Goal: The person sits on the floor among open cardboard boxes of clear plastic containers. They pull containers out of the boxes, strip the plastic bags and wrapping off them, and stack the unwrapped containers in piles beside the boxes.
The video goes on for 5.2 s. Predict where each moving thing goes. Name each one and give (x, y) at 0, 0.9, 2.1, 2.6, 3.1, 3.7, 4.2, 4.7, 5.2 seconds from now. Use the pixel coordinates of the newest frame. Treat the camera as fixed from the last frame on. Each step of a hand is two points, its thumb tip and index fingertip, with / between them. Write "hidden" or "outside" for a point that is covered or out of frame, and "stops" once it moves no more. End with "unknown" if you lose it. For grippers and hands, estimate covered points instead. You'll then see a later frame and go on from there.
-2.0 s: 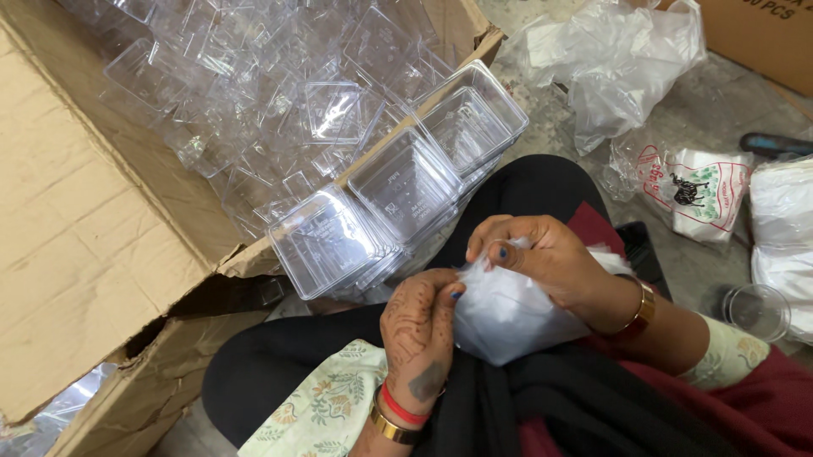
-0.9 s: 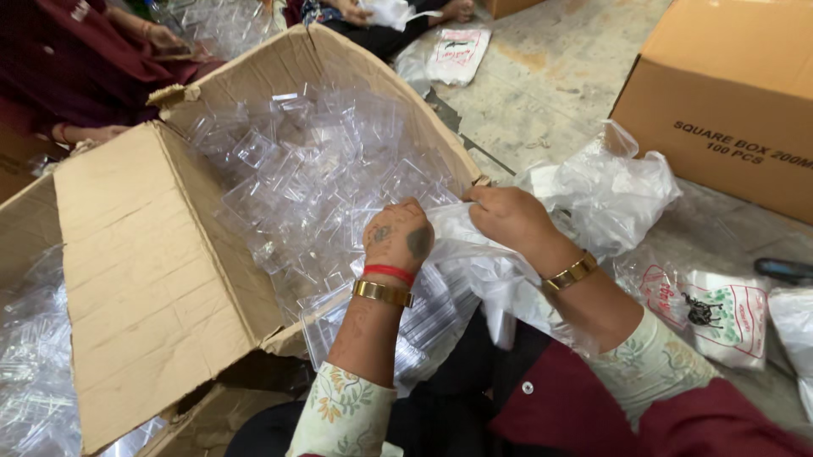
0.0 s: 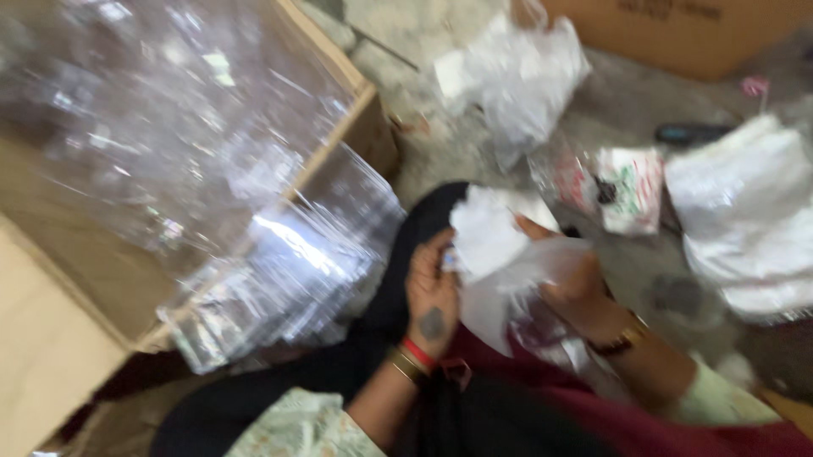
bunch of thin white plastic bags: (498, 241) (514, 308) (472, 309) (432, 325) (377, 359) (337, 263) (360, 278) (484, 275) (486, 270)
clear square plastic container: (498, 282) (461, 285) hidden hidden hidden hidden hidden hidden hidden
clear square plastic container: (290, 260) (290, 260) (290, 260) (290, 260) (290, 260) (291, 228) (359, 249) (483, 263) (478, 253)
left hand: (451, 271)/(453, 235) (413, 256)/(422, 259) (446, 262)/(435, 248) (371, 280)/(378, 280) (264, 368)/(265, 365) (249, 249)/(239, 226) (284, 262)/(278, 229) (441, 239)/(447, 231) (430, 225)/(438, 234)
right hand: (522, 262)/(525, 219) (496, 269)/(477, 261) (447, 241)/(433, 200) (414, 251)/(410, 256) (388, 294)/(403, 286) (321, 200)/(283, 174) (413, 218)/(386, 197) (528, 251)/(512, 212) (512, 219)/(503, 208)

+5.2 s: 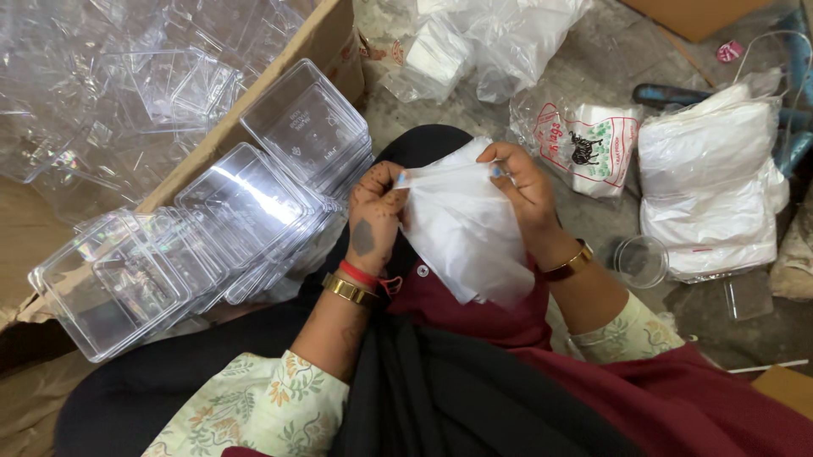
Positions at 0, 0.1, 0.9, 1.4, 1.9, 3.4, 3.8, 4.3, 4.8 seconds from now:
bunch of thin white plastic bags: (464, 228) (463, 228) (455, 254) (493, 241) (457, 177) (221, 300) (154, 386) (232, 407) (392, 355)
clear square plastic container: (455, 209) (456, 213) (436, 224) (451, 125) (476, 17) hidden hidden hidden hidden
clear square plastic container: (108, 286) (108, 286) (108, 286) (108, 286) (108, 286) (150, 282) (152, 360) (210, 384) (276, 377)
left hand: (406, 176)/(413, 186) (403, 177)/(409, 182) (385, 202)/(393, 203) (406, 278)/(364, 218) (426, 302)/(377, 243) (64, 288)/(40, 297) (118, 345)/(71, 297) (145, 351)/(178, 332) (178, 354)/(175, 321)
right hand: (494, 174)/(486, 161) (492, 176)/(481, 163) (461, 206)/(459, 195) (499, 133)/(478, 148) (492, 51)/(505, 29) (185, 200)/(140, 164) (178, 303)/(71, 303) (254, 342)/(196, 338) (331, 389)/(303, 314)

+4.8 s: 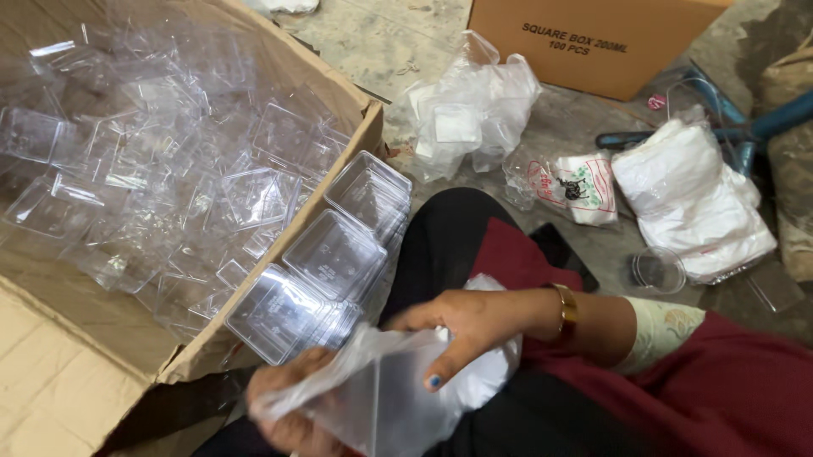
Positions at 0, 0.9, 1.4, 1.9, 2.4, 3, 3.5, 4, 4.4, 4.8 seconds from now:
bunch of thin white plastic bags: (480, 349) (499, 233) (451, 310) (437, 318) (417, 355) (410, 299) (460, 342) (513, 239) (509, 245) (495, 259)
clear square plastic container: (381, 394) (478, 97) hidden hidden hidden hidden hidden hidden hidden hidden
clear square plastic container: (334, 254) (334, 254) (334, 254) (334, 254) (334, 254) (333, 258) (406, 273) (509, 249) (497, 251) (482, 261)
left hand: (301, 377)/(290, 356) (365, 328)/(335, 296) (405, 289)/(408, 290) (381, 292)/(387, 292) (270, 347)/(283, 337) (324, 238)/(319, 214) (362, 287)/(364, 253) (483, 243)/(473, 230) (463, 241)/(465, 233) (448, 249)/(452, 237)
right hand: (437, 384)/(393, 335) (475, 119)/(485, 103) (435, 272)/(411, 247) (413, 249)/(410, 265) (400, 315)/(407, 308) (396, 268)/(387, 270) (444, 287)/(428, 254) (539, 257)/(541, 222) (525, 236)/(521, 217) (507, 244)/(500, 238)

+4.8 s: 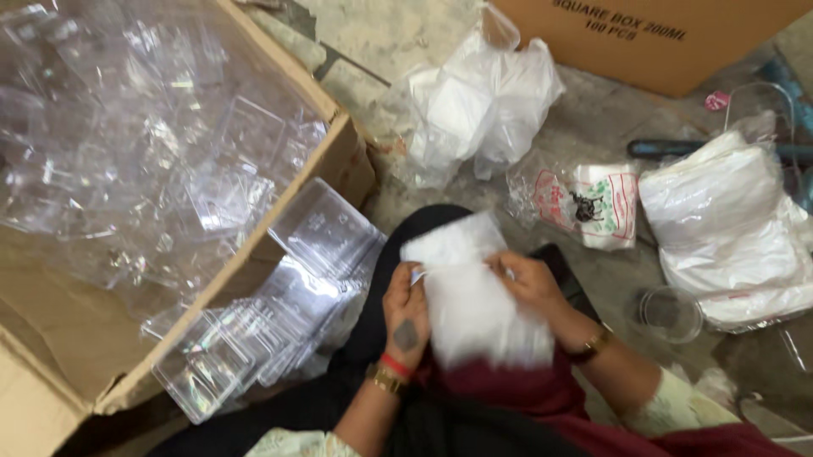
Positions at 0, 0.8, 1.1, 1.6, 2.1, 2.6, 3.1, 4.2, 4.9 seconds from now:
bunch of thin white plastic bags: (473, 292) (479, 198) (406, 395) (362, 387) (374, 424) (371, 244) (488, 298) (546, 243) (427, 343)
clear square plastic container: (460, 289) (463, 93) hidden hidden hidden hidden hidden hidden hidden
clear square plastic container: (321, 228) (321, 228) (321, 228) (321, 228) (321, 228) (333, 219) (485, 293) (546, 101) (471, 89)
left hand: (419, 280)/(424, 268) (369, 332)/(337, 304) (404, 353)/(379, 312) (310, 343)/(315, 340) (228, 384)/(245, 401) (311, 235)/(294, 217) (442, 277)/(443, 251) (457, 272)/(434, 248) (415, 291)/(410, 284)
right hand: (491, 274)/(486, 263) (496, 91)/(513, 88) (399, 343)/(387, 252) (351, 311)/(350, 309) (387, 331)/(404, 335) (376, 186)/(341, 167) (538, 276)/(529, 238) (567, 132)/(557, 141) (424, 266)/(410, 221)

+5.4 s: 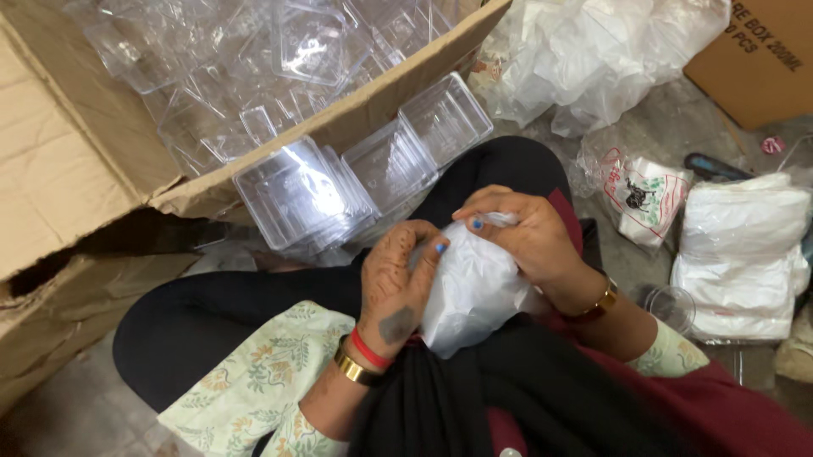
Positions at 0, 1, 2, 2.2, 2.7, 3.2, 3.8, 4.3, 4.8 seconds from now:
bunch of thin white plastic bags: (470, 289) (354, 233) (411, 238) (392, 316) (490, 302) (563, 204) (554, 207) (504, 260) (449, 265)
clear square plastic container: (290, 193) (311, 187) (382, 211) (371, 274) (457, 238) (550, 166) (547, 81) hidden hidden
left hand: (439, 244)/(434, 236) (262, 205)/(248, 207) (311, 200)/(294, 159) (308, 253)/(293, 224) (399, 271)/(376, 248) (415, 253)/(375, 233) (433, 228)/(387, 196) (454, 227)/(435, 172) (426, 268)/(439, 242)
right hand: (477, 231)/(467, 224) (341, 146)/(341, 123) (410, 207)/(386, 187) (415, 233)/(401, 213) (513, 260)/(488, 248) (540, 157)/(537, 161) (553, 93)/(562, 79) (452, 198)/(477, 134) (440, 324)/(499, 303)

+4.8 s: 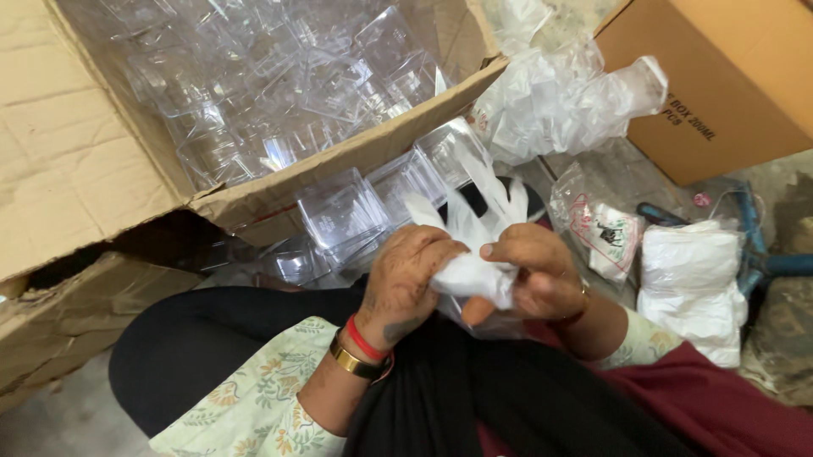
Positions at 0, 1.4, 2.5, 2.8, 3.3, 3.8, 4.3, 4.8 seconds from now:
bunch of thin white plastic bags: (475, 264) (473, 309) (430, 289) (377, 232) (349, 296) (373, 337) (487, 273) (504, 205)
clear square plastic container: (340, 213) (340, 213) (340, 213) (336, 221) (328, 275) (344, 329) (473, 190) (563, 114)
left hand: (446, 275)/(462, 248) (471, 272)/(468, 249) (319, 229)/(326, 224) (297, 214)/(284, 206) (279, 227)/(276, 214) (291, 236)/(304, 244) (372, 250)/(353, 221) (356, 235)/(321, 206)
right hand: (467, 319)/(539, 275) (456, 241)/(445, 238) (421, 224)/(418, 225) (362, 176)/(364, 162) (378, 251)/(354, 216) (397, 279)/(384, 239) (518, 206)/(511, 191) (562, 116)/(581, 111)

